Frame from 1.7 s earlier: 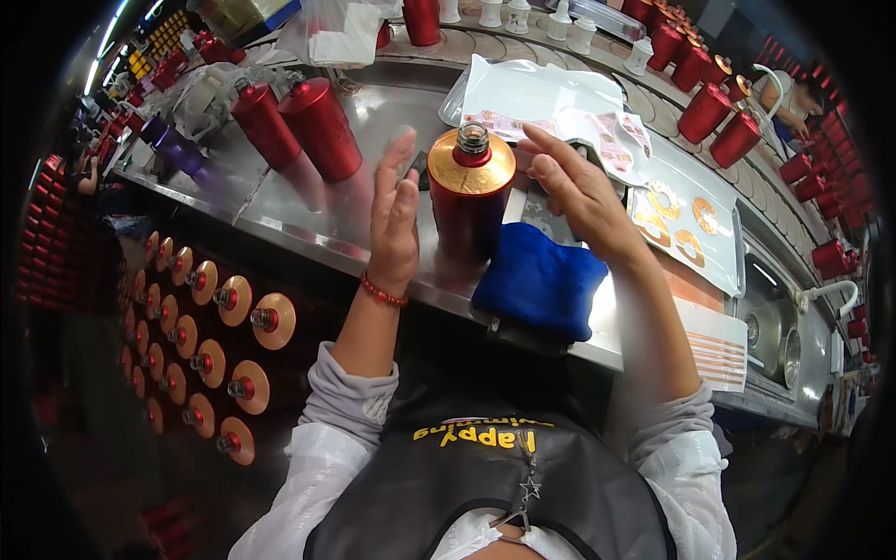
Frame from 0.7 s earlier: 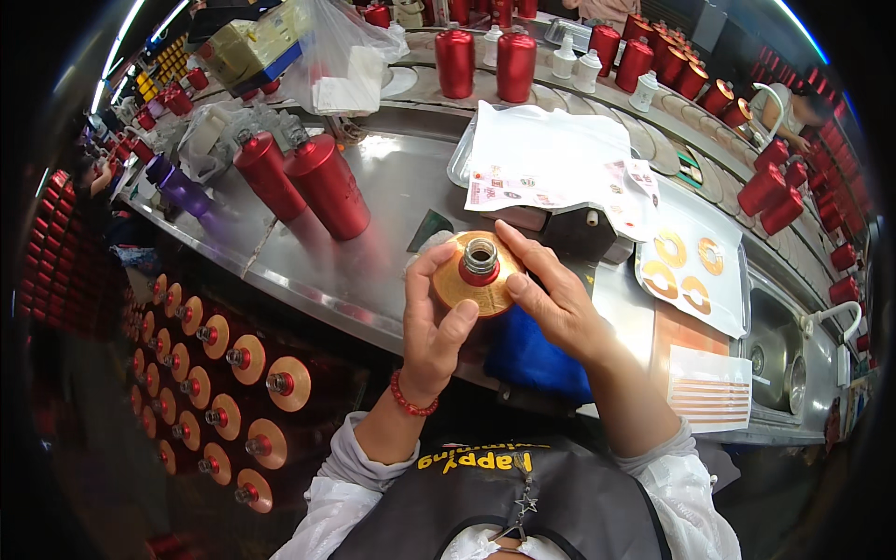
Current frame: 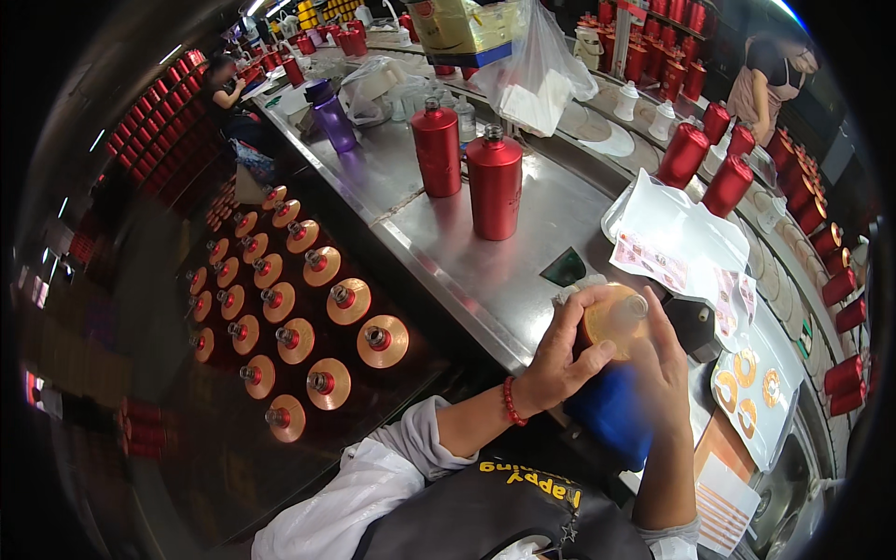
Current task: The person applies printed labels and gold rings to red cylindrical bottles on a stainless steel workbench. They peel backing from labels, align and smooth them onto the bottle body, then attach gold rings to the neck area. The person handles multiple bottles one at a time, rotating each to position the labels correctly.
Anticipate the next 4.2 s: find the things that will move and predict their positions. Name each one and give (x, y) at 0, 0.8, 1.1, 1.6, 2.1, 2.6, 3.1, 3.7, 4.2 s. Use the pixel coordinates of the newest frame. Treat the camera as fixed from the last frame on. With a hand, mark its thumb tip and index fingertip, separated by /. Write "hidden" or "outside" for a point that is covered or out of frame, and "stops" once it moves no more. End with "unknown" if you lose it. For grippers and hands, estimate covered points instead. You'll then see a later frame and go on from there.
green squeegee with black grip: hidden hidden hidden hidden hidden hidden (617, 353) (661, 309) (649, 303)
left hand: (609, 348)/(607, 290) (593, 342)/(596, 284) (595, 351)/(597, 288) (598, 348)/(598, 286) (600, 343)/(597, 282) (609, 374)/(632, 373) (617, 372)/(590, 268) (606, 376)/(583, 268) (612, 364)/(599, 276)
right hand: (635, 337)/(646, 292) (636, 337)/(639, 293) (627, 344)/(640, 292) (621, 342)/(641, 289) (625, 344)/(640, 287) (646, 336)/(644, 291) (629, 380)/(625, 370) (661, 289)/(671, 281) (644, 279)/(657, 267)

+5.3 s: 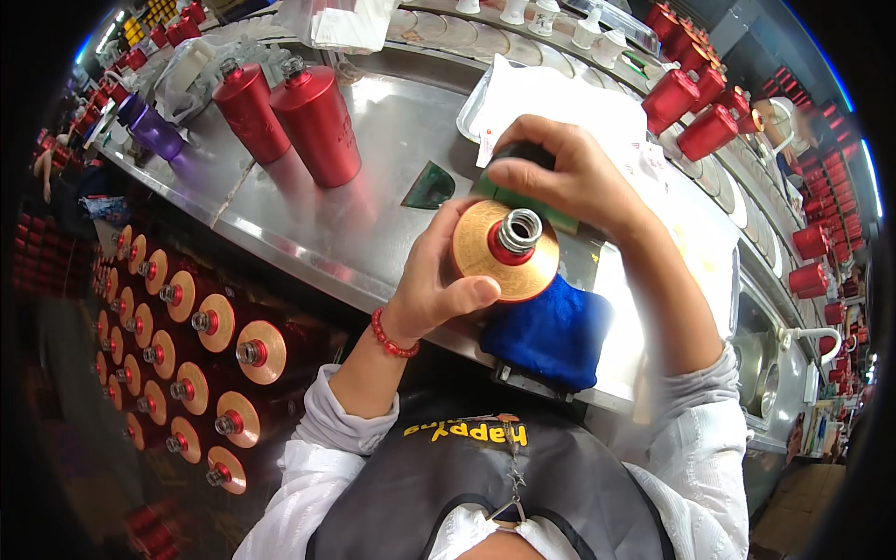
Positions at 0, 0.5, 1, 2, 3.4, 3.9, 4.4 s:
green squeegee with black grip: (524, 189) (523, 184) (491, 181) (505, 175) hidden hidden (589, 223)
left hand: (502, 288)/(496, 201) (491, 298)/(478, 195) (507, 288)/(495, 199) (484, 279)/(509, 201) (510, 328)/(558, 296) (550, 333)/(555, 280) (513, 331)/(420, 199)
right hand: (499, 166)/(509, 146) (487, 176)/(492, 161) (461, 174)/(465, 153) (477, 158)/(486, 148) (484, 293)/(526, 219) (482, 294)/(523, 222) (563, 238)/(577, 194)

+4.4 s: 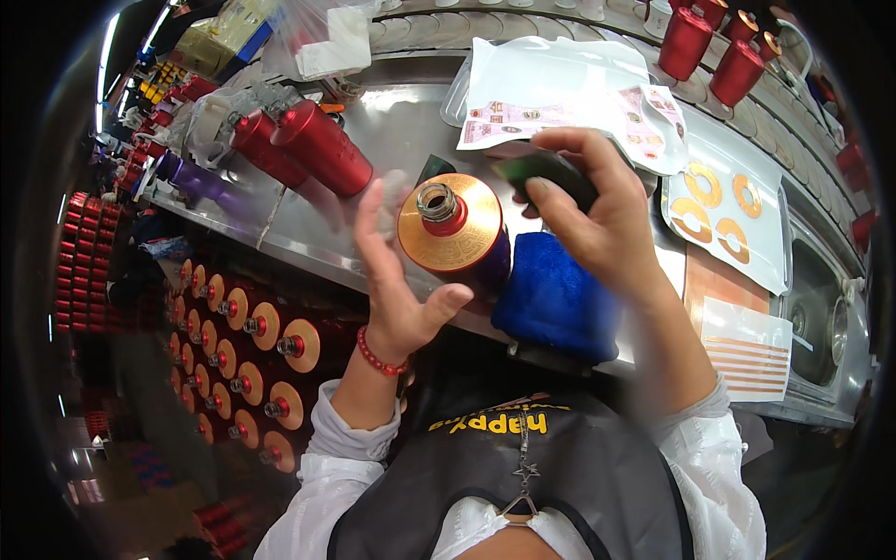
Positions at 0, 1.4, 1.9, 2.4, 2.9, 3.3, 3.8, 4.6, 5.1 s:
red bottle with gold shoulder ring: (459, 235) (465, 223) (569, 278) (586, 247) stops
green squeegee with black grip: (546, 175) (498, 317) hidden hidden hidden hidden hidden hidden hidden
printed 1698 label decal: (531, 115) (531, 115) (531, 115) (531, 115) (531, 114) (529, 113) (525, 101) (528, 55) (676, 111)
left hand: (476, 296)/(380, 190) (505, 270)/(415, 185) (594, 210)/(593, 205) (563, 189)/(538, 161) (500, 185)/(485, 147) (505, 189)/(476, 142) (469, 152)/(481, 158) (470, 166)/(477, 172) (562, 338)/(547, 220)
right hand: (520, 196)/(525, 149) (514, 305)/(504, 283) (685, 282)/(669, 254) (651, 124)/(624, 116) (548, 92)/(517, 98) (542, 90)/(508, 95) (530, 88)/(507, 86) (525, 33)/(531, 29) (714, 98)/(729, 94)

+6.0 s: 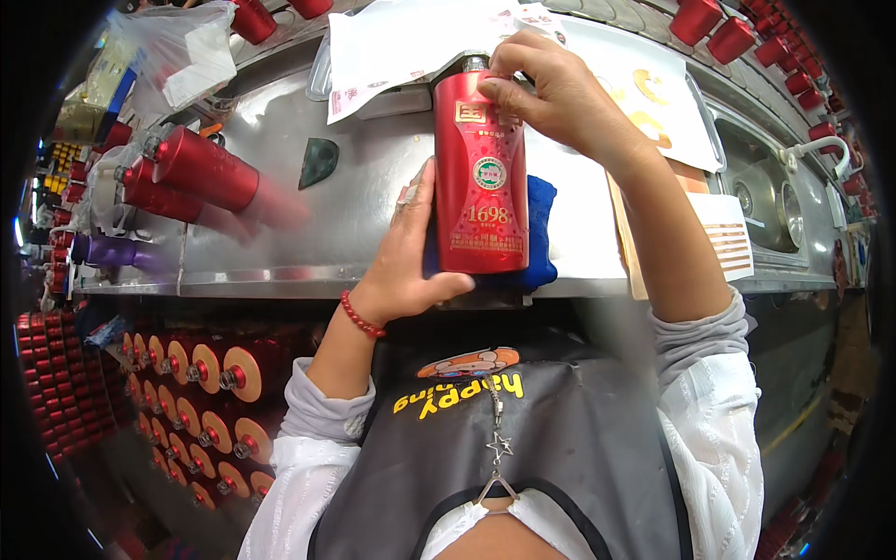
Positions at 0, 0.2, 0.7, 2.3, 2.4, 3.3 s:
left hand: (475, 275)/(425, 161) (489, 235)/(470, 149) (489, 207)/(463, 124) (489, 240)/(475, 127) (488, 242)/(475, 127) (485, 222)/(470, 109)
right hand: (478, 89)/(498, 82) (478, 88)/(497, 78) (493, 146)/(491, 91) (497, 230)/(501, 134) (497, 231)/(502, 134) (490, 190)/(491, 108)

